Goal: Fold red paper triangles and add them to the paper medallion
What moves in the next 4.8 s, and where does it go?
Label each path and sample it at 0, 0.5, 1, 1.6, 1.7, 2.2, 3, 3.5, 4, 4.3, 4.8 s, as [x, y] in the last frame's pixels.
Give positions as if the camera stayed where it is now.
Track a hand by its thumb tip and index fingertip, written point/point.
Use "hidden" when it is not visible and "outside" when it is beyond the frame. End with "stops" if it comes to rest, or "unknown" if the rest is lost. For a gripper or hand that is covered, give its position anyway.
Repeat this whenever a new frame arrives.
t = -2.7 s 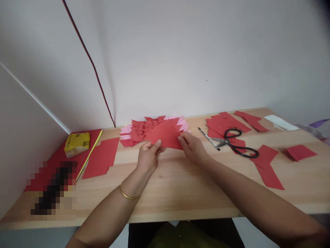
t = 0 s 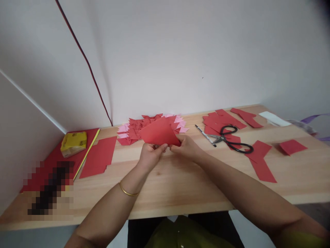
red paper sheet: [160, 132] [147, 128] [160, 131] [168, 127] [168, 127] [163, 132] [163, 133] [165, 135] [165, 158] [165, 160] [165, 160]
left hand: [168, 144]/[165, 147] [155, 137]/[153, 142] [168, 146]/[166, 150] [141, 133]/[141, 134] [149, 135]/[148, 135] [161, 140]/[158, 142] [159, 138]/[155, 143] [162, 144]/[161, 143] [166, 151]/[164, 144] [167, 149]/[165, 148] [168, 148]/[165, 149]
right hand: [172, 147]/[172, 147] [180, 136]/[180, 135] [169, 147]/[169, 147] [176, 142]/[176, 143] [175, 142]/[176, 143] [171, 146]/[169, 143] [175, 136]/[177, 141] [178, 134]/[180, 138] [175, 148]/[177, 151] [173, 149]/[175, 153] [173, 151]/[172, 153]

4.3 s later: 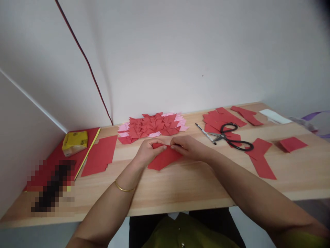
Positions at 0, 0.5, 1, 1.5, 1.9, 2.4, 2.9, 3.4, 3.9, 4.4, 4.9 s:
red paper sheet: [165, 158] [165, 158] [161, 150] [163, 154] [163, 156] [162, 156] [163, 155] [162, 156] [162, 156] [163, 156] [170, 151]
left hand: [167, 147]/[166, 146] [168, 146]/[165, 147] [159, 140]/[157, 140] [164, 143]/[162, 143] [166, 145]/[165, 144] [166, 145]/[164, 145] [166, 144]/[165, 144] [165, 145]/[165, 144] [165, 145]/[165, 145] [165, 145]/[165, 145] [168, 153]/[171, 153]
right hand: [173, 147]/[176, 151] [173, 149]/[173, 151] [181, 138]/[184, 142] [173, 145]/[171, 146] [173, 145]/[173, 149] [172, 145]/[172, 149] [171, 143]/[173, 149] [170, 144]/[173, 149] [170, 145]/[174, 150] [170, 145]/[173, 150] [172, 144]/[173, 148]

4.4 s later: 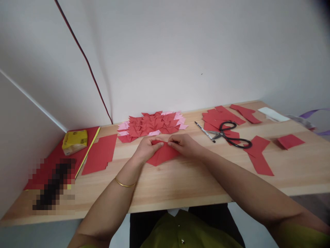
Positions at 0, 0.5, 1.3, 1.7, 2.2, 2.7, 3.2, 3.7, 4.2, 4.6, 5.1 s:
red paper sheet: [162, 154] [170, 150] [165, 148] [162, 146] [168, 149] [162, 147] [164, 149] [163, 150] [166, 147] [164, 150] [165, 152]
left hand: [164, 144]/[164, 144] [167, 151]/[171, 151] [160, 169]/[162, 162] [161, 169]/[163, 161] [160, 169]/[162, 162] [160, 170]/[162, 161] [160, 169]/[162, 162] [154, 169]/[155, 163] [173, 180]/[173, 155] [158, 182]/[157, 164] [158, 181]/[157, 163]
right hand: [170, 143]/[173, 148] [171, 142]/[173, 146] [173, 142]/[173, 141] [166, 156]/[167, 158] [193, 148]/[193, 150] [168, 156]/[168, 157] [179, 149]/[177, 149] [183, 150]/[182, 151] [182, 149]/[182, 151] [180, 148]/[181, 149] [170, 150]/[172, 147]

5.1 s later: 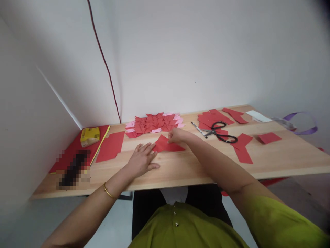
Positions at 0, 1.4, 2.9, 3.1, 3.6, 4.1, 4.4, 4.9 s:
red paper sheet: [165, 145] [167, 152] [164, 148] stops
left hand: [159, 167]/[158, 154] [158, 157]/[160, 157] [157, 152]/[151, 155] [156, 152]/[152, 156] [157, 152]/[152, 156] [157, 153]/[164, 148] [159, 156]/[167, 153] [157, 157]/[165, 155]
right hand: [169, 143]/[171, 142] [176, 154]/[173, 155] [172, 148]/[174, 149] [171, 148]/[174, 148] [171, 149]/[174, 149] [173, 149]/[173, 145] [173, 149]/[171, 145] [174, 154]/[170, 157]

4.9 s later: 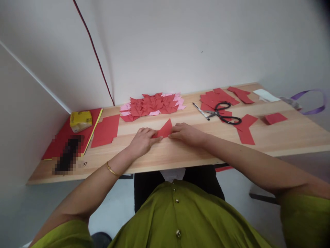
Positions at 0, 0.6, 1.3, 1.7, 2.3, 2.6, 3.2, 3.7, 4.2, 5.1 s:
red paper sheet: [165, 130] [166, 131] [164, 131] [164, 130] [166, 132] [166, 133] [167, 115] [170, 123] [166, 104] [169, 114]
left hand: [155, 140]/[164, 138] [152, 143]/[159, 139] [150, 144]/[159, 140] [150, 143]/[159, 140] [159, 140]/[157, 140] [162, 136]/[163, 127] [167, 119]/[165, 121] [169, 120]/[164, 126] [163, 115]/[162, 118] [154, 111]/[153, 106]
right hand: [174, 138]/[169, 140] [180, 135]/[173, 137] [175, 150]/[170, 134] [165, 147]/[163, 138] [175, 129]/[170, 125] [170, 135]/[169, 127] [169, 113]/[169, 111] [173, 103]/[175, 109] [171, 107]/[176, 111] [173, 107]/[173, 110]

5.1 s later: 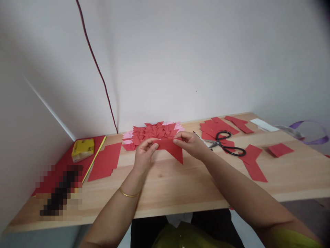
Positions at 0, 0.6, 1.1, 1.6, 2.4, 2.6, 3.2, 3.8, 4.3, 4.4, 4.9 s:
red paper sheet: [171, 147] [173, 154] [174, 156] [174, 156] [175, 158] [177, 164] [172, 157] [171, 162] stops
left hand: [157, 144]/[155, 139] [163, 148]/[164, 146] [161, 148]/[163, 143] [161, 150]/[164, 148] [164, 150]/[165, 154] [167, 152]/[168, 157] [160, 147]/[156, 152] [161, 151]/[164, 151] [174, 171]/[168, 157] [173, 172]/[169, 157] [170, 172]/[169, 156]
right hand: [174, 141]/[175, 143] [172, 146]/[172, 149] [172, 147]/[174, 150] [172, 148]/[173, 151] [173, 150]/[172, 152] [171, 154]/[173, 155] [176, 149]/[183, 152] [176, 156]/[179, 158] [177, 155]/[181, 156] [178, 155]/[179, 153] [178, 159]/[173, 159]

